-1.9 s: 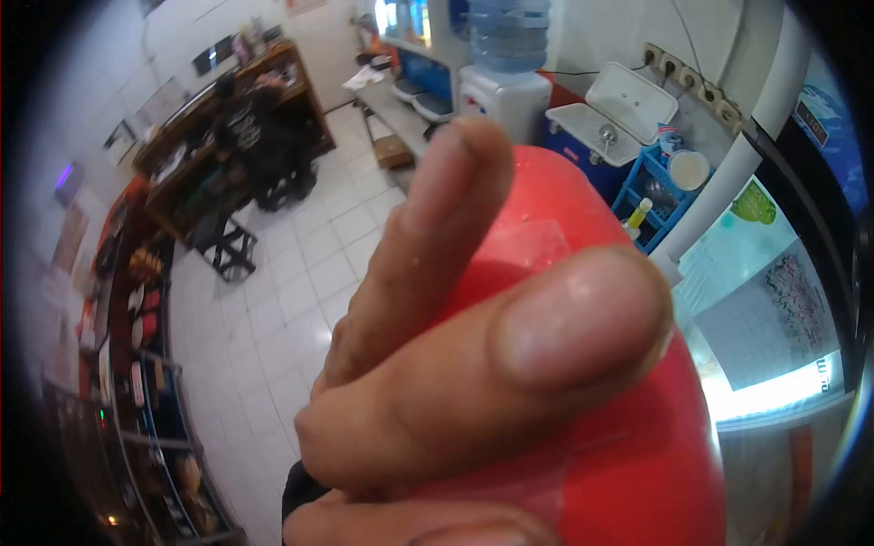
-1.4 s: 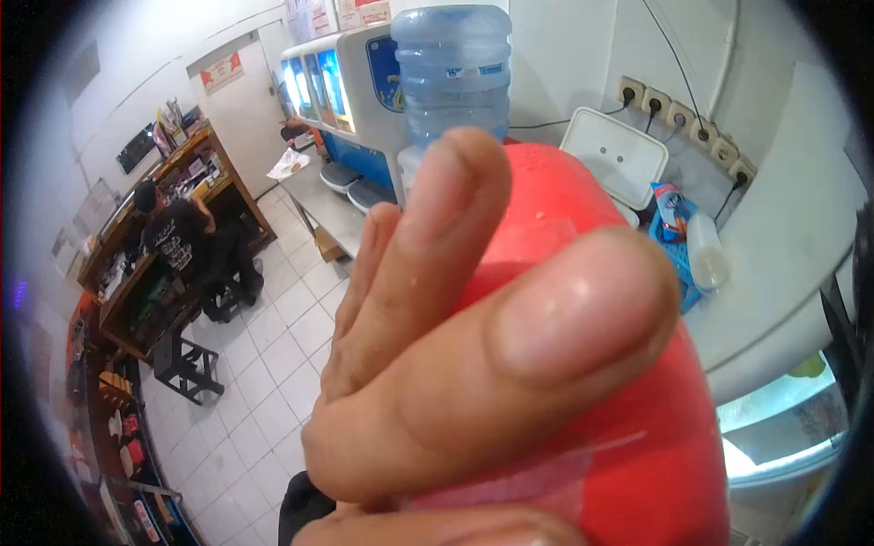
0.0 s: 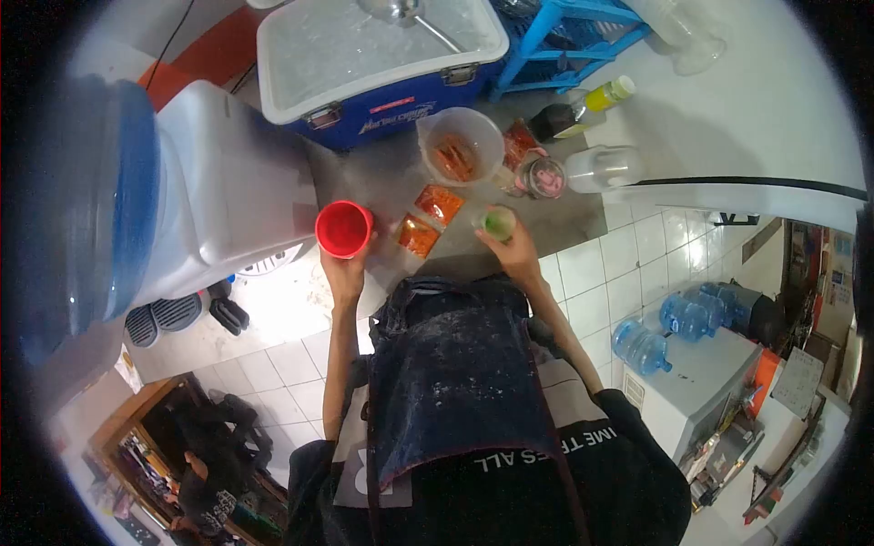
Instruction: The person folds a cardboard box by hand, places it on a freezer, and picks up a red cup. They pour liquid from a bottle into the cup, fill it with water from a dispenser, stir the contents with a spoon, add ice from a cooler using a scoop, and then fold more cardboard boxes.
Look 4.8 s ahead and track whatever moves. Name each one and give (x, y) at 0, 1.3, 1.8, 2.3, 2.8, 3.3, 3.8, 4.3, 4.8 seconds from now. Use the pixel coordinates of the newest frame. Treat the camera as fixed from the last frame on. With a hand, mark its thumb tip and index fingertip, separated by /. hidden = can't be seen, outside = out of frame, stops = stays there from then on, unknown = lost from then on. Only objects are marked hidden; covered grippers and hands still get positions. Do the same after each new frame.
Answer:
glass syrup bottle with yellow-green label: (574, 113) (597, 195) (471, 279) (471, 275) (434, 272) (410, 254) (404, 246) (406, 244) (409, 240)
white bottle cap: (624, 86) (719, 189) (462, 260) (448, 254) (360, 264) (306, 271) stops
left hand: (373, 234)/(345, 215) (465, 243)/(454, 189) (481, 280)/(482, 241) (476, 268)/(462, 234) (379, 235)/(379, 224) (324, 242)/(326, 244) (327, 238)/(328, 235) stops
right hand: (478, 232)/(489, 208) (641, 198)/(632, 148) (452, 280)/(463, 251) (462, 281)/(472, 245) (417, 277)/(431, 244) (380, 253)/(393, 220) (372, 250)/(389, 222) (375, 247)/(390, 216) (376, 245)/(392, 213)

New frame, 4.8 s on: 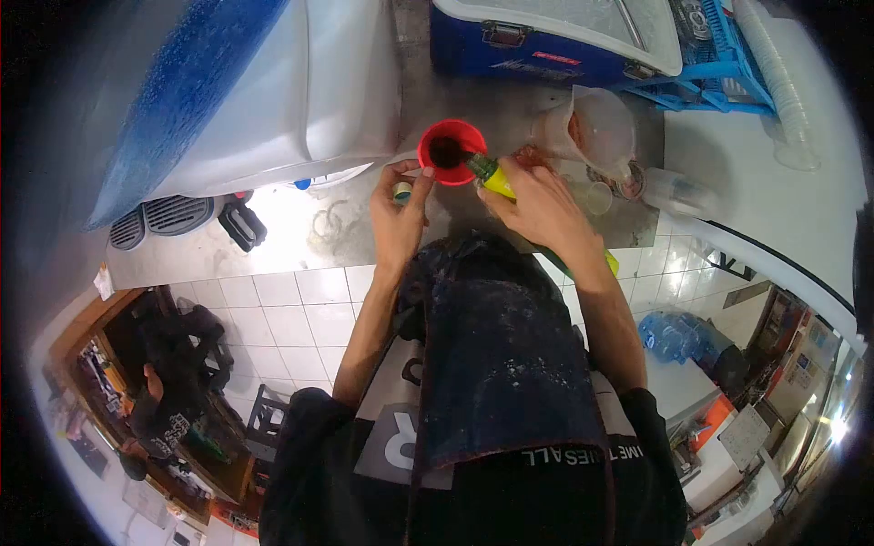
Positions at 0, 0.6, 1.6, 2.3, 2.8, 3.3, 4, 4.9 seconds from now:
red plastic cup: (452, 152) (452, 152) (452, 152) (452, 152) (452, 152) (452, 152) (306, 220) (291, 187)
glass syrup bottle with yellow-green label: (519, 199) (517, 192) (710, 170) (677, 150) (644, 125) (682, 129) stops
white bottle cap: (403, 192) (502, 152) (791, 179) (740, 146) (737, 143) stops
left hand: (428, 167)/(422, 164) (515, 161)/(496, 114) (785, 186)/(790, 170) (734, 149)/(747, 135) (747, 180)/(768, 158) (478, 194)/(405, 143) (346, 211)/(285, 204) (335, 179)/(262, 169)
right hand: (486, 193)/(503, 164) (502, 190)/(522, 157) (743, 154)/(758, 145) (697, 127)/(717, 123) (699, 136)/(717, 132) (664, 29)/(674, 13) (334, 258)/(285, 207) (316, 243)/(285, 191)

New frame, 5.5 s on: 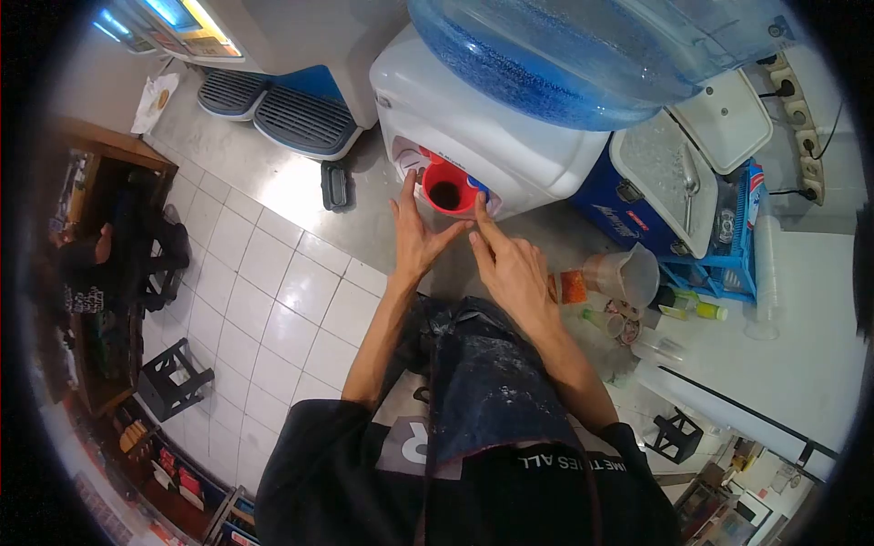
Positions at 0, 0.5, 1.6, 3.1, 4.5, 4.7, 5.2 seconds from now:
left hand: (468, 219)/(414, 167) (277, 292)/(349, 196) (320, 274)/(371, 193) (470, 211)/(444, 167) (478, 211)/(455, 172) stops

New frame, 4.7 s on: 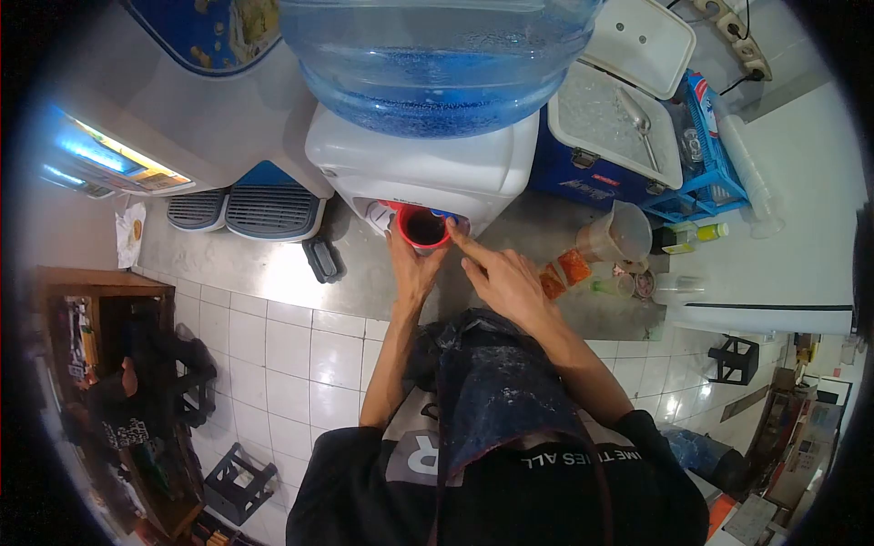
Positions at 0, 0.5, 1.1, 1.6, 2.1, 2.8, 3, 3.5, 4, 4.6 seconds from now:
red plastic cup: (425, 227) (424, 226) (426, 228) (442, 239) (493, 271) (564, 254) (556, 243) stops
long metal spoon: hidden hidden hidden hidden hidden (711, 210) (711, 243) (602, 263) (578, 251) (576, 237)
left hand: (449, 236)/(414, 204) (451, 236)/(415, 204) (456, 231)/(415, 204) (456, 241)/(425, 218) (500, 277)/(467, 248) (558, 274)/(544, 237) (554, 262)/(539, 229) (556, 264)/(545, 227) stops
right hand: (469, 259)/(453, 218) (470, 259)/(453, 216) (475, 263)/(456, 219) (499, 284)/(484, 241) (693, 219)/(693, 212) (705, 225)/(707, 220) (717, 292)/(713, 283) (625, 276)/(621, 273) (586, 251)/(587, 255) (582, 239)/(586, 240)

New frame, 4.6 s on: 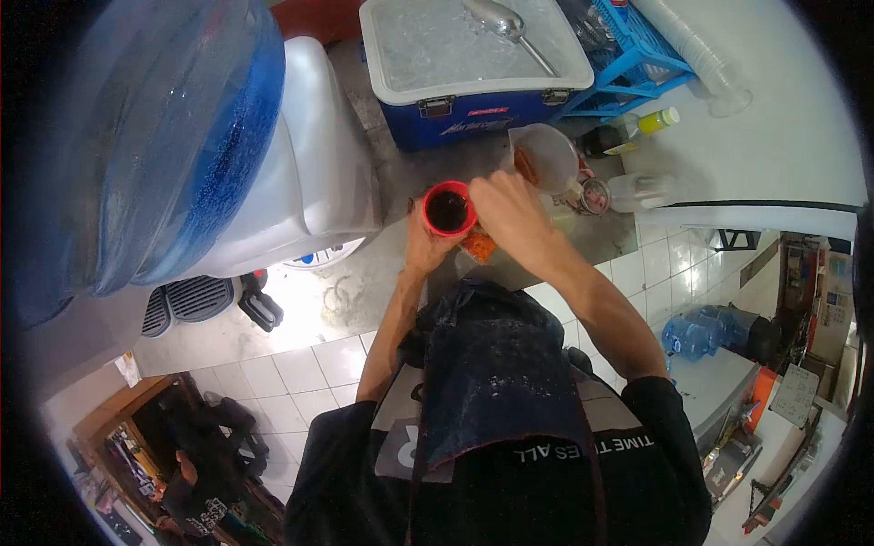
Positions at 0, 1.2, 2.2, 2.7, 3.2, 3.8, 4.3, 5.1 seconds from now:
long metal spoon: (467, 201) (468, 203) (472, 206) (472, 203) (463, 202) (470, 204) (493, 227) (648, 81)
left hand: (474, 227)/(442, 186) (473, 226)/(447, 190) (473, 225)/(443, 186) (473, 225)/(443, 185) (472, 223)/(442, 185) (474, 223)/(447, 188) (474, 220)/(446, 188) (464, 212)/(438, 185)
right hand: (474, 200)/(482, 198) (476, 197)/(478, 194) (477, 195)/(486, 198) (478, 193)/(480, 188) (474, 196)/(477, 195) (478, 200)/(477, 192) (543, 254)/(533, 235) (633, 93)/(645, 80)

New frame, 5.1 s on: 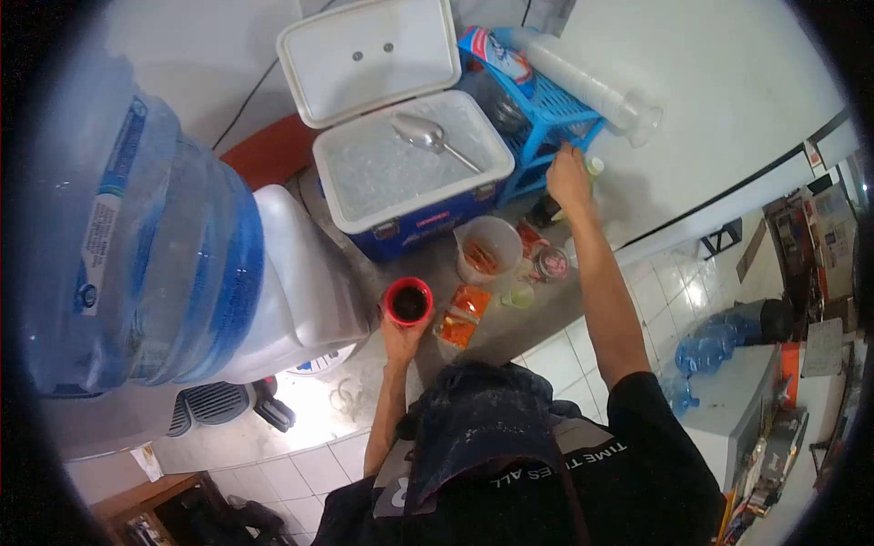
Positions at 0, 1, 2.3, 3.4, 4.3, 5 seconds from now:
metal ice scoop: (426, 135) (424, 132) (439, 147) (446, 185) (444, 258) (459, 158)
left hand: (432, 308)/(406, 289) (433, 308)/(407, 288) (404, 159)/(366, 137) (349, 212)/(360, 192) (404, 276)/(403, 264) (401, 185)/(377, 164)
right hand: (555, 158)/(564, 141) (454, 152)/(455, 137) (456, 146)/(460, 153) (484, 184)/(481, 201) (482, 253)/(480, 246) (480, 153)/(487, 154)

